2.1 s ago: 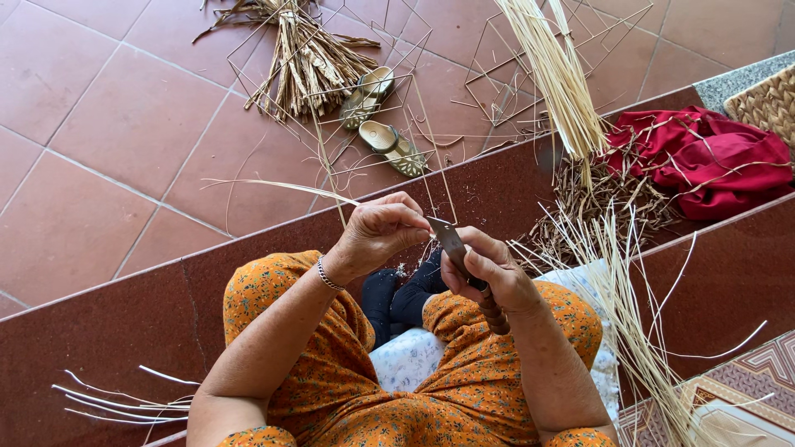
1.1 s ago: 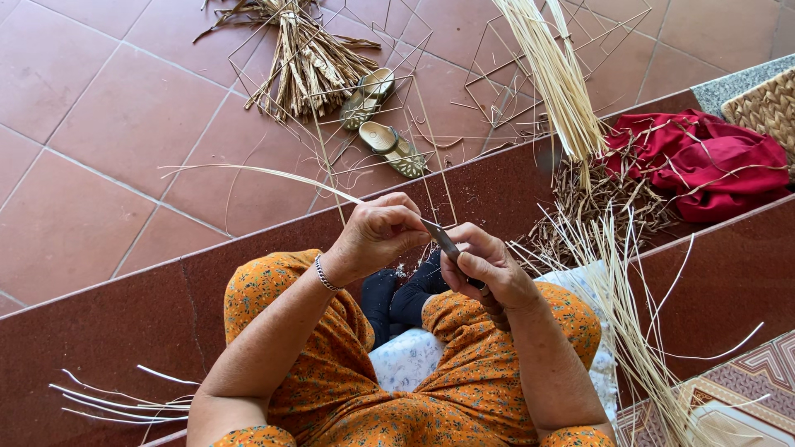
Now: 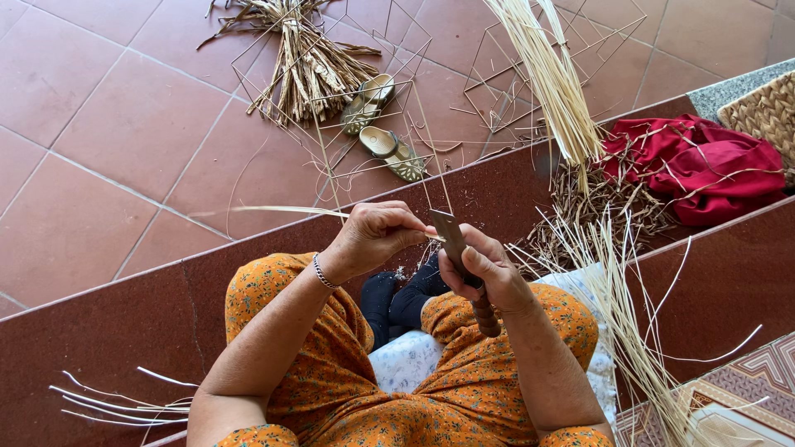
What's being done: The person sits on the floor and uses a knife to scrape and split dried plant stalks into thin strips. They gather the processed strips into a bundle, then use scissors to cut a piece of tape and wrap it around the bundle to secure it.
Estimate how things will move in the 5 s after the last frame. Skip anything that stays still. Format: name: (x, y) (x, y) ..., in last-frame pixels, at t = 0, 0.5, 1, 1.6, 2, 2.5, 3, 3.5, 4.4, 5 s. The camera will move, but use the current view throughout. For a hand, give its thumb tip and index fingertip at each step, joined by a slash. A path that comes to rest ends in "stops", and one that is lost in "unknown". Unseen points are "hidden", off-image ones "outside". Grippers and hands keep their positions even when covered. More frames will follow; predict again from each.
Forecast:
wooden-handled knife: (462, 264) (459, 263) (473, 251) (466, 252) (471, 259) (498, 270) (530, 284) (570, 302) (565, 212) (483, 252)
single pale stalk strip: (320, 212) (318, 213) (431, 227) (431, 229) (433, 231) (337, 283) (333, 296) (452, 365) (417, 243) (428, 234)
left hand: (426, 241)/(431, 231) (430, 242)/(432, 233) (421, 232)/(422, 232) (420, 231)/(421, 233) (422, 238)/(424, 229) (410, 410)/(431, 386) (336, 412)/(362, 421) (457, 367)/(457, 343) (410, 247)/(409, 242) (409, 232)/(406, 225)
right hand: (471, 248)/(433, 232) (469, 246)/(450, 243) (496, 232)/(435, 217) (482, 230)/(432, 218) (486, 243)/(454, 233) (514, 299)/(484, 288) (522, 236)/(501, 221) (546, 326)/(523, 305) (564, 191)/(564, 165) (466, 247)/(456, 235)

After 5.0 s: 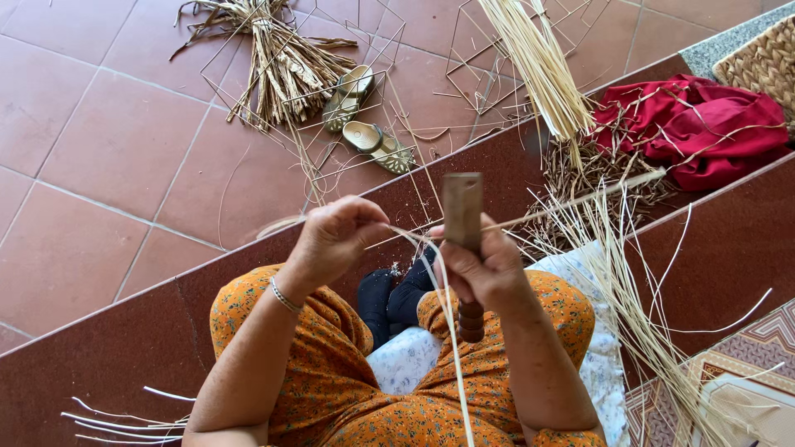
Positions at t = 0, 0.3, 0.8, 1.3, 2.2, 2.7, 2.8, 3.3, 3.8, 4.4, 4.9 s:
wooden-handled knife: (465, 248) (479, 221) (467, 206) (449, 230) (445, 211) (452, 211) (451, 211) (449, 229) (435, 230) stops
single pale stalk strip: (407, 235) (402, 226) (402, 215) (400, 208) (408, 203) (410, 203) (409, 202) (410, 198) (403, 202) (401, 210) (404, 211)
left hand: (389, 234)/(385, 227) (385, 226)/(385, 221) (385, 212)/(393, 214) (385, 207)/(387, 204) (392, 208)/(392, 209) (399, 208)/(399, 210) (399, 209)/(399, 210) (393, 201)/(392, 202) (389, 208)/(389, 207) (390, 212)/(390, 210) (396, 211)/(396, 209)
right hand: (446, 244)/(436, 233) (464, 200)/(457, 198) (453, 178)/(453, 179) (435, 207)/(421, 194) (426, 188)/(422, 186) (431, 179)/(432, 181) (433, 178)/(433, 181) (433, 198)/(419, 182) (410, 207)/(401, 201) (411, 196)/(408, 195) (400, 193)/(404, 192)

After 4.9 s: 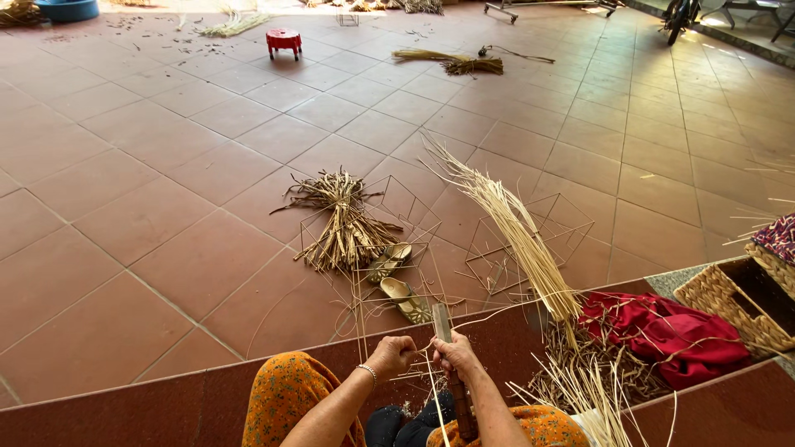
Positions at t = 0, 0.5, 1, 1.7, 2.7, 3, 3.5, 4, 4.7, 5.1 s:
wooden-handled knife: (452, 368) (451, 364) (451, 364) (444, 342) (433, 369) (433, 370) (432, 373) (430, 371) (432, 363) (434, 353)
single pale stalk strip: (424, 350) (431, 359) (409, 323) (419, 333) (424, 320) (414, 311) (377, 279) (378, 295) (375, 288) (385, 280)
left hand: (415, 353)/(415, 351) (418, 360)/(432, 354) (399, 344)/(400, 347) (406, 346)/(409, 350) (416, 321)/(412, 315) (387, 301)/(391, 304) (283, 262)/(288, 265) (301, 274)/(307, 282) (330, 281)/(345, 290) (328, 275)/(347, 287)
right hand: (425, 329)/(428, 331) (423, 331)/(424, 333) (426, 335)/(428, 339) (427, 328)/(422, 326) (408, 356)/(415, 363) (409, 360)/(413, 364) (409, 365)/(413, 367) (408, 364)/(412, 367) (408, 357)/(411, 360) (416, 345)/(414, 349)

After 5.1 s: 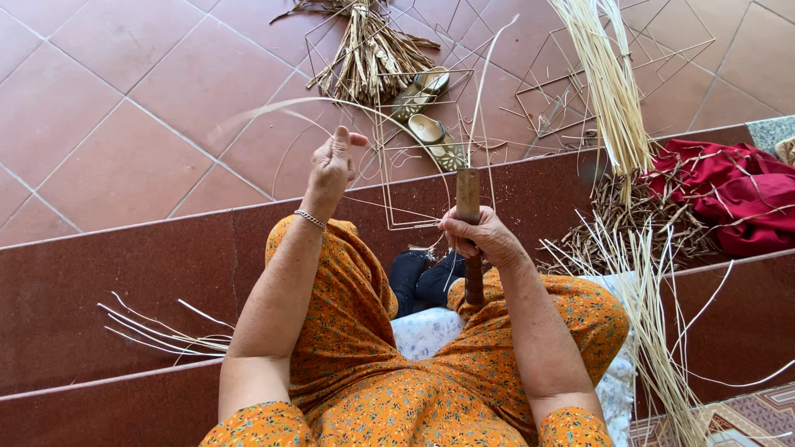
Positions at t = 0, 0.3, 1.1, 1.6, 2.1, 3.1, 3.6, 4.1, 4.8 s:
wooden-handled knife: (470, 233) (486, 218) (567, 199) (565, 197) (566, 204) (545, 212) (470, 255) (509, 231) (623, 226)
single pale stalk strip: (416, 139) (453, 171) (458, 171) (535, 130) (544, 118) (532, 131) (463, 152) (481, 175) (540, 199)
left hand: (339, 128)/(365, 145) (359, 142)/(372, 154) (49, 184)/(93, 181) (134, 178)/(118, 168) (376, 185)/(382, 182) (304, 163)/(291, 154) (446, 163)/(455, 150) (457, 178)/(461, 175) (449, 208)/(455, 204)
right hand: (449, 223)/(445, 226) (466, 202)/(463, 205) (545, 180)/(545, 183) (542, 175)/(540, 180) (538, 185)/(535, 187) (518, 196)/(514, 199) (444, 254)/(443, 253) (483, 219)/(479, 204) (617, 201)/(611, 192)

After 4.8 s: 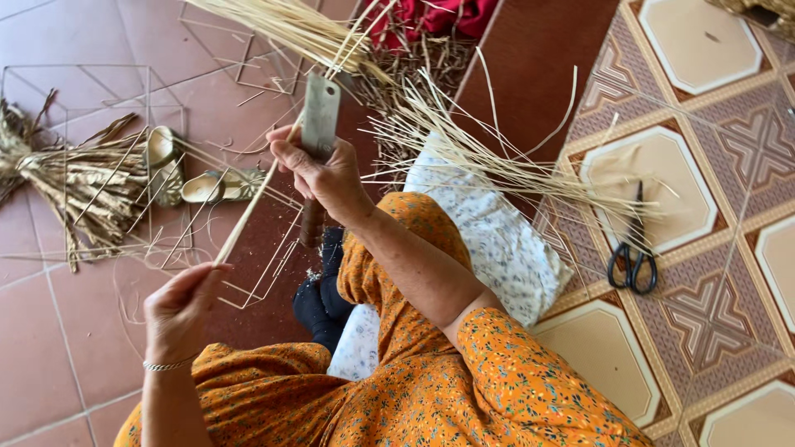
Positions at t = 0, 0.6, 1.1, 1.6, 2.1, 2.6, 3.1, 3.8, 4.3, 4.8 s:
wooden-handled knife: (317, 155) (462, 111) (534, 171) (535, 188) (526, 204) (552, 224) (565, 242) (475, 277) (459, 252) (459, 252)
single pale stalk strip: (255, 199) (325, 144) (490, 117) (459, 149) (443, 181) (466, 224) (474, 231) (438, 200) hidden hidden
bundle of thin split strips: (509, 168) (509, 168) (509, 168) (509, 168) (509, 168) (509, 168) (509, 168) (509, 168) (509, 168) (488, 183)
left hand: (219, 275)/(222, 265) (199, 231)/(202, 226) (252, 246)/(233, 240) (261, 245)/(257, 252) (250, 219)/(245, 215) (384, 267)/(387, 243) (387, 255)/(394, 245) (377, 199)/(379, 197) (371, 199)/(371, 197) (372, 201)/(372, 199)
right hand: (283, 148)/(275, 145) (458, 64)/(447, 72) (581, 98)/(567, 108) (577, 124)/(564, 130) (546, 166)/(534, 168) (563, 198)/(552, 199) (568, 217)/(556, 218) (435, 287)/(454, 249) (443, 234)/(466, 198) (459, 210)/(484, 146)

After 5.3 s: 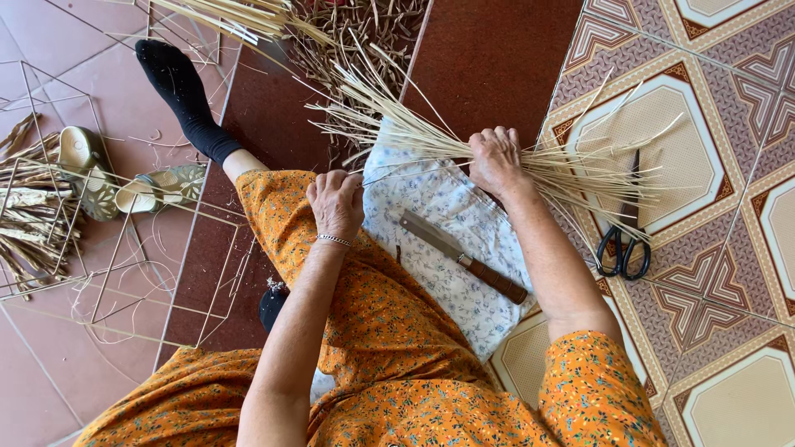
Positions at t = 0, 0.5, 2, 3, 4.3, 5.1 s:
bundle of thin split strips: (484, 154) (453, 134) (195, 244) (84, 265) (144, 322) (166, 311)
left hand: (362, 187)/(361, 176) (378, 216)/(372, 194) (183, 269)/(203, 263) (272, 289)/(272, 289) (225, 269)/(252, 222) (212, 273)/(247, 229)
right hand: (488, 153)/(481, 152) (469, 143)/(476, 126) (250, 209)/(240, 203) (142, 140)/(133, 132) (231, 295)/(221, 247) (235, 255)/(238, 226)

